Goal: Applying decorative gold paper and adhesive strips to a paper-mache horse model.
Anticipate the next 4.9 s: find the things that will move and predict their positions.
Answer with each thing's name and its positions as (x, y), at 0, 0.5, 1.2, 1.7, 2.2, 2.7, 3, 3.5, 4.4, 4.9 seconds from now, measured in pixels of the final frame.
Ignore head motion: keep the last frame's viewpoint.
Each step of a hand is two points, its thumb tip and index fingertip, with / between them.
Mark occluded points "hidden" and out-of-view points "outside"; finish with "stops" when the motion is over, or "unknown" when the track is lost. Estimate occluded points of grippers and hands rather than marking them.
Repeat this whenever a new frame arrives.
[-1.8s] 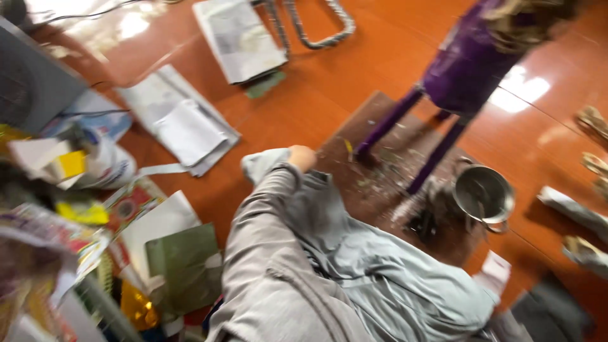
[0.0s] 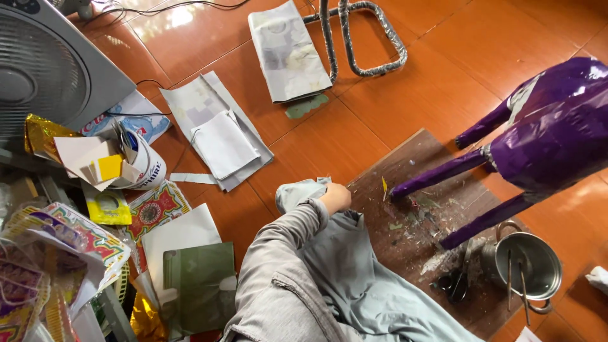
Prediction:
gold foil paper sheet with tan backing: hidden hidden (401, 239) (380, 217) (385, 223) (389, 217) (384, 221) (390, 222) (385, 239) (381, 273)
left hand: (344, 201)/(342, 198) (389, 266)/(386, 265) (353, 318)/(356, 318) (359, 241)/(353, 244) (350, 195)/(351, 196) (350, 205)/(349, 186) (352, 207)/(355, 190) (355, 203)/(358, 202) (357, 231)/(364, 218) (365, 253)/(376, 247)

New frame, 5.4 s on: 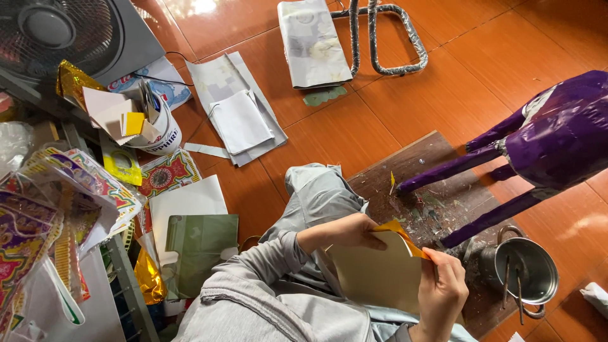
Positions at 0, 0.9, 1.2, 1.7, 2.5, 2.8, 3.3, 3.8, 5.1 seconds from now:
gold foil paper sheet with tan backing: (378, 268) (382, 266) (384, 266) (377, 262) (388, 271) (386, 259) (381, 241) (378, 213) (375, 192)
left hand: (384, 248)/(385, 245) (382, 225)/(374, 237) (385, 227)/(383, 238) (388, 237)/(387, 250) (390, 257)/(390, 259) (380, 243)/(378, 246) (366, 220)/(367, 225) (355, 193)/(359, 196) (341, 178)/(348, 178)
right hand: (426, 254)/(429, 249) (436, 257)/(440, 254) (425, 250)/(431, 247) (417, 243)/(420, 242) (421, 244)/(427, 240) (421, 267)/(434, 249) (443, 279)/(464, 261) (411, 245)/(419, 233) (411, 243)/(421, 239)

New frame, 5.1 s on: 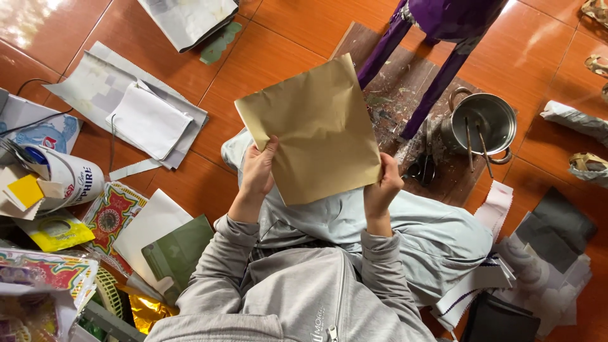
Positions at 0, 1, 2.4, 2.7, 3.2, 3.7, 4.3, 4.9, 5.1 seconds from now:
gold foil paper sheet with tan backing: (312, 131) (323, 163) (358, 192) (352, 194) (339, 185) (331, 162) (278, 108) (282, 113) (288, 119)
black-handled pinking scissors: hidden hidden hidden hidden (432, 174) (433, 171) (370, 228) (354, 215) (358, 213)
left hand: (271, 138)/(278, 133) (283, 151)/(288, 143) (314, 182)/(319, 181) (314, 186)/(317, 188) (299, 184)/(305, 182) (292, 169)/(299, 168) (254, 142)/(257, 136) (251, 146)/(255, 140) (248, 149)/(252, 142)
right hand: (371, 159)/(377, 150) (358, 168)/(357, 156) (410, 148)/(406, 150) (410, 146)/(409, 149) (430, 185)/(440, 185) (430, 175)/(444, 158) (383, 264)/(358, 209) (373, 250)/(340, 206) (394, 247)/(342, 210)

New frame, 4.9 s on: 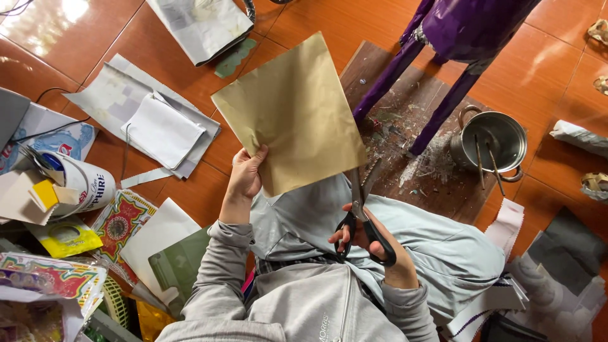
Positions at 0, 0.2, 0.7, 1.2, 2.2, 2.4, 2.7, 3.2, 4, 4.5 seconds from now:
gold foil paper sheet with tan backing: (293, 116) (299, 121) (286, 123) (283, 124) (289, 136) (296, 138) (302, 143) (308, 154) (309, 176) (309, 179)
black-handled pinking scissors: (359, 214) (363, 212) (356, 218) (358, 211) (353, 208) (353, 202) (353, 206) (354, 203) (359, 201) (362, 194)
left hand: (262, 146)/(266, 141) (259, 150)/(263, 143) (246, 146)/(252, 142) (241, 147)/(248, 142) (246, 149)/(251, 141) (251, 151)/(258, 145) (255, 153)/(260, 151) (262, 158)/(269, 155) (268, 170)/(276, 166) (270, 171)/(276, 170)
right hand: (377, 247)/(346, 205) (398, 245)/(348, 209) (381, 244)/(341, 217) (380, 238)/(341, 211) (386, 226)/(333, 201) (379, 222)/(332, 200) (368, 220)/(331, 190) (362, 213)/(334, 190) (366, 208)/(339, 181) (367, 202)/(349, 184)

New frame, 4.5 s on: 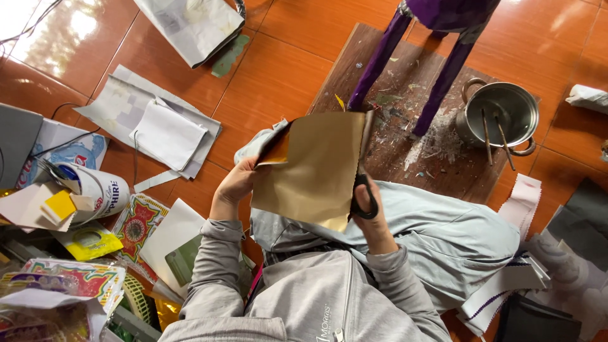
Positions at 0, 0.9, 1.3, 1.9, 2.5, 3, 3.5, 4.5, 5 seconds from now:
gold foil paper sheet with tan backing: (309, 171) (293, 114) (296, 116) (314, 128) (328, 150) (329, 165) (326, 144) (382, 176) (392, 165)
black-handled pinking scissors: (362, 181) (323, 196) (323, 193) (329, 194) (337, 183) (352, 171) (356, 147) (547, 190) hidden
left hand: (268, 168)/(274, 165) (256, 145)/(260, 137) (260, 145)/(264, 136) (277, 151)/(286, 146) (293, 162)/(303, 159) (307, 168)/(318, 165) (315, 155)/(321, 154) (374, 179)/(354, 159) (380, 167)/(370, 157)
right hand: (366, 189)/(348, 172) (315, 226)/(316, 188) (315, 222)/(318, 194) (320, 215)/(323, 189) (324, 202)/(329, 176) (333, 185)/(342, 160) (343, 158)/(350, 140) (535, 198)/(548, 195) unknown

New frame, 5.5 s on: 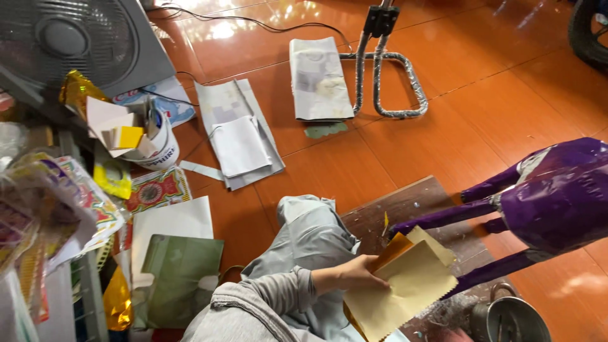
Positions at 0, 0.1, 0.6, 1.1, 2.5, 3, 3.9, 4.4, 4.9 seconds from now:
gold foil paper sheet with tan backing: (401, 290) (404, 289) (403, 284) (400, 285) (407, 290) (408, 288) (406, 275) (399, 255) (400, 316)
narrow gold foil paper piece: (429, 245) (432, 244) (395, 250) (391, 246) (245, 233) stops
left hand: (388, 287)/(393, 272) (389, 288)/(395, 270) (383, 273)/(391, 265) (382, 274)/(389, 260) (241, 219)/(238, 200) (346, 225)/(348, 212) (376, 298)/(384, 290) (384, 260)/(387, 263) (381, 310)/(393, 303)
right hand: (440, 317)/(441, 307) (420, 307)/(421, 298) (396, 296)/(401, 288) (393, 299)/(397, 290) (400, 306)/(403, 297) (400, 304)/(403, 296) (397, 293)/(397, 292) (384, 288)/(392, 276) (418, 287)/(425, 267)

